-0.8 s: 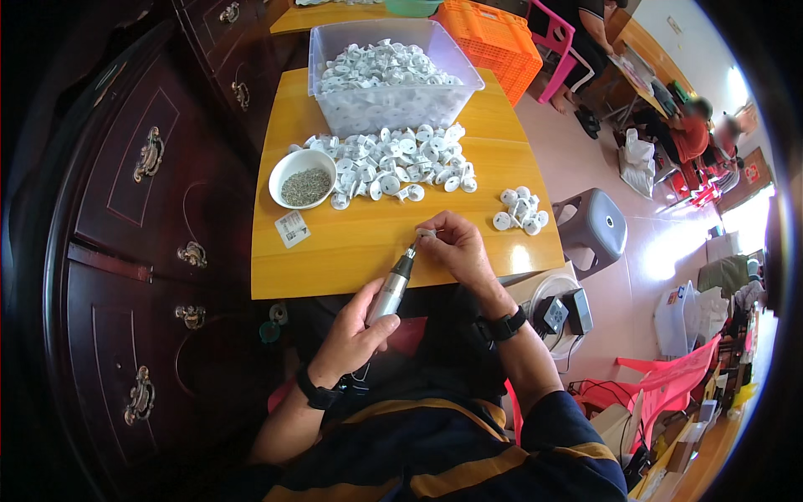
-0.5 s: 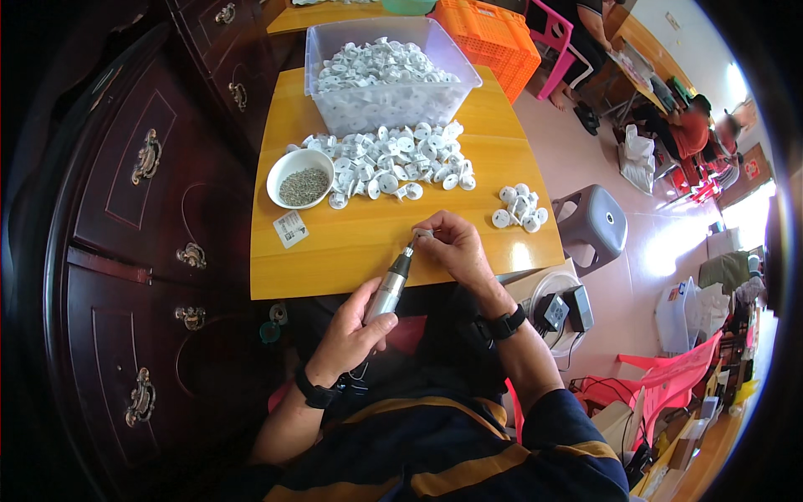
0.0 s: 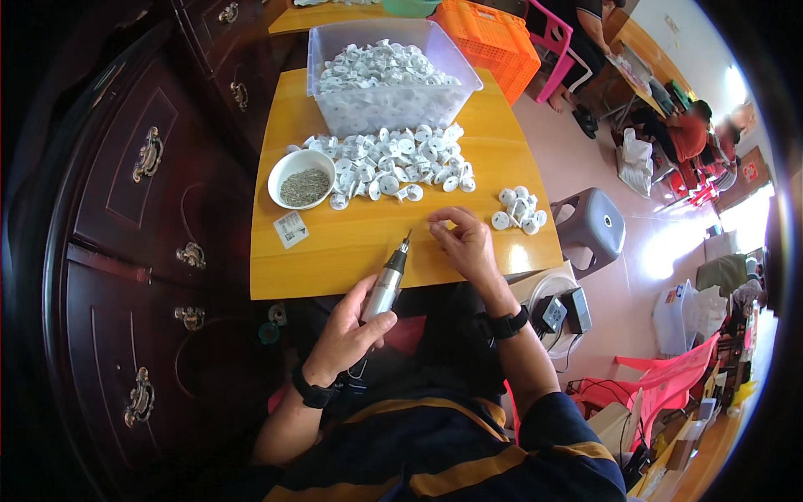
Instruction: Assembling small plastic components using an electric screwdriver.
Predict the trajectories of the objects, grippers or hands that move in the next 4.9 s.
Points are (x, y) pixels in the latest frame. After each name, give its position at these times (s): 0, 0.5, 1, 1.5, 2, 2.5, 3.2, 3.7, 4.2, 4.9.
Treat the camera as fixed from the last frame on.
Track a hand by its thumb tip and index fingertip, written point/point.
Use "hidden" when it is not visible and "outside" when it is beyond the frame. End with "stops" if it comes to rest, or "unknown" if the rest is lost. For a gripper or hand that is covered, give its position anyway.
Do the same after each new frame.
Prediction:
right hand: (433, 230)/(432, 225) (477, 196)/(477, 188) (324, 184)/(320, 174) (320, 186)/(324, 178) (316, 184)/(320, 179) (341, 158)/(345, 162) (420, 219)/(418, 217) (418, 218)/(417, 216) (420, 216)/(419, 213) (427, 215)/(425, 212)

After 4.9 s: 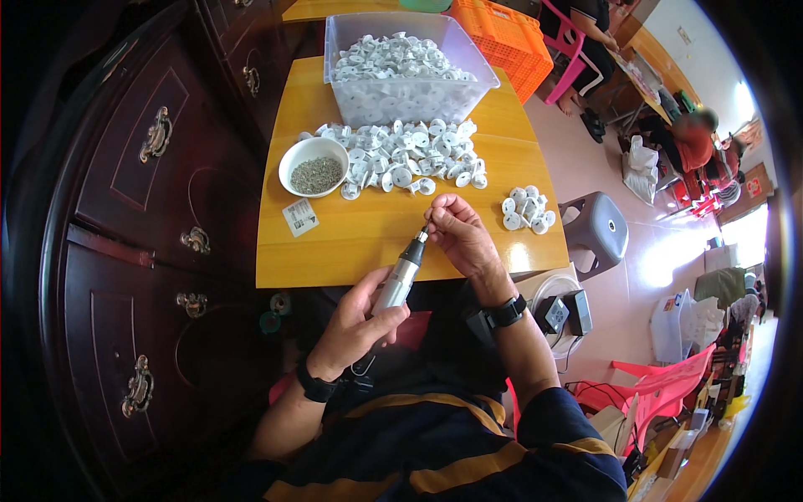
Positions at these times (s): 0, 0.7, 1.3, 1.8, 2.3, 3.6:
small white plastic component: (427, 186) (427, 186) (425, 187) (449, 214) (437, 222) (434, 225)
tiny metal screw: (428, 222) (417, 217) (416, 206) (427, 219) (429, 227) hidden
left hand: (404, 310)/(404, 274) (404, 307)/(386, 263) (405, 304)/(385, 261) (410, 310)/(393, 265) (412, 313)/(396, 268) (407, 310)/(399, 273)
right hand: (440, 210)/(437, 206) (433, 207)/(427, 199) (424, 194)/(432, 182) (445, 212)/(441, 207) (436, 224)/(434, 215) (431, 232)/(430, 217)

